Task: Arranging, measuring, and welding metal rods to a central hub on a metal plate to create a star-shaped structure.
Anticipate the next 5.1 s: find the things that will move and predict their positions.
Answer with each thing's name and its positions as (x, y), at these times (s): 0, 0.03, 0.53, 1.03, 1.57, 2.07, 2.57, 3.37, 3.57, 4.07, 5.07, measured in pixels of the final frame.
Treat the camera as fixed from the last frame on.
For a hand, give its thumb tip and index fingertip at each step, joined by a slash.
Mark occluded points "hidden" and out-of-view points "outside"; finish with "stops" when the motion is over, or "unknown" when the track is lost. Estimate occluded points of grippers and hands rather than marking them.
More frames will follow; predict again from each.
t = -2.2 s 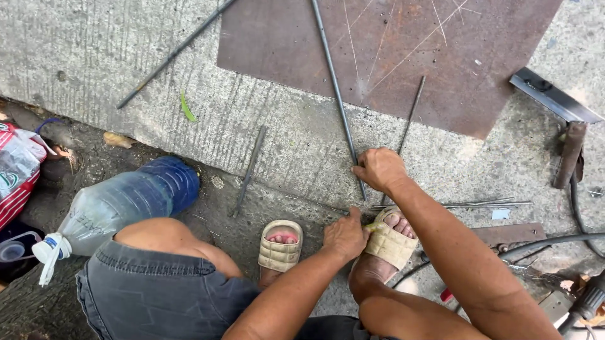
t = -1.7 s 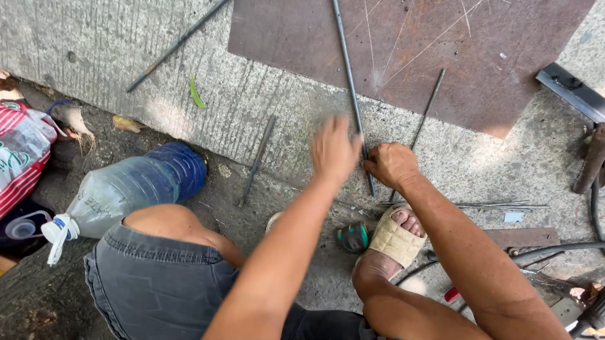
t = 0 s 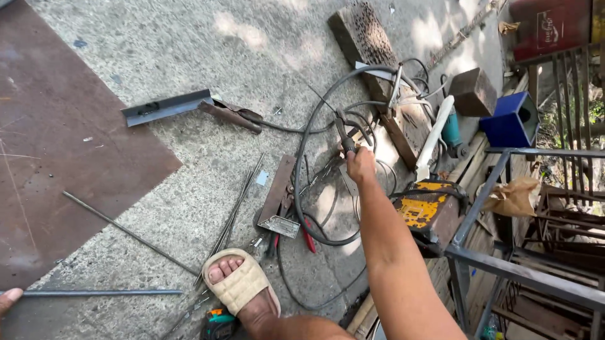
welding electrode holder with black handle: (346, 140) (347, 138) (351, 138) (358, 137) (315, 161) hidden hidden outside outside outside outside
right hand: (349, 151)/(357, 152) (350, 150)/(359, 152) (286, 102)/(283, 105) (360, 157)/(360, 146) (316, 190)/(330, 147) unknown

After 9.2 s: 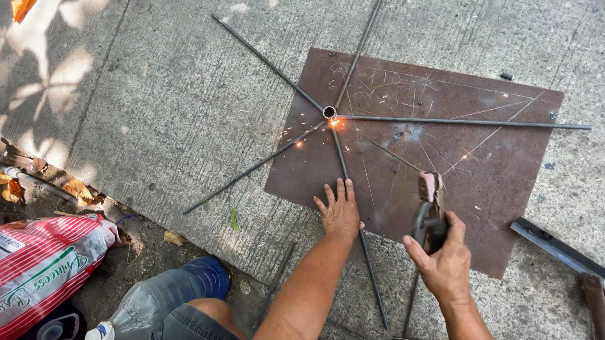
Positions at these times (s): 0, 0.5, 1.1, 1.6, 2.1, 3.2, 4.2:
welding electrode holder with black handle: (432, 212) (427, 210) (570, 300) outside hidden outside outside
right hand: (407, 239)/(447, 212) (404, 237)/(443, 210) (569, 322)/(568, 295) outside unknown

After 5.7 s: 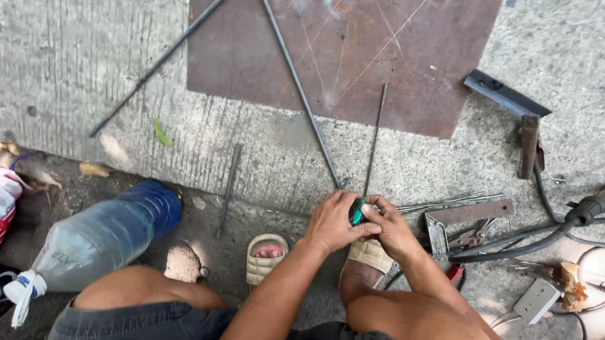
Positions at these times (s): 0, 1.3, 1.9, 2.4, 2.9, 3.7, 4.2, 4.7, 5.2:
teal and orange tape measure with yellow blade: (357, 212) (349, 230) (333, 224) (331, 219) (330, 219) (332, 219) (344, 222) (322, 198) (346, 219)
left hand: (377, 232)/(357, 199) (346, 227)/(341, 226) (337, 217)/(323, 214) (333, 214)/(322, 216) (334, 214)/(322, 215) (335, 214)/(323, 215) (349, 215)/(337, 215) (322, 180)/(327, 180) (250, 172)/(261, 172)
right hand: (365, 207)/(364, 203) (432, 110)/(423, 117) (419, 111)/(418, 114) (418, 112)/(416, 115) (417, 112)/(416, 115) (420, 111)/(419, 115) (427, 116)/(424, 117) (324, 204)/(326, 174) (352, 217)/(352, 197)

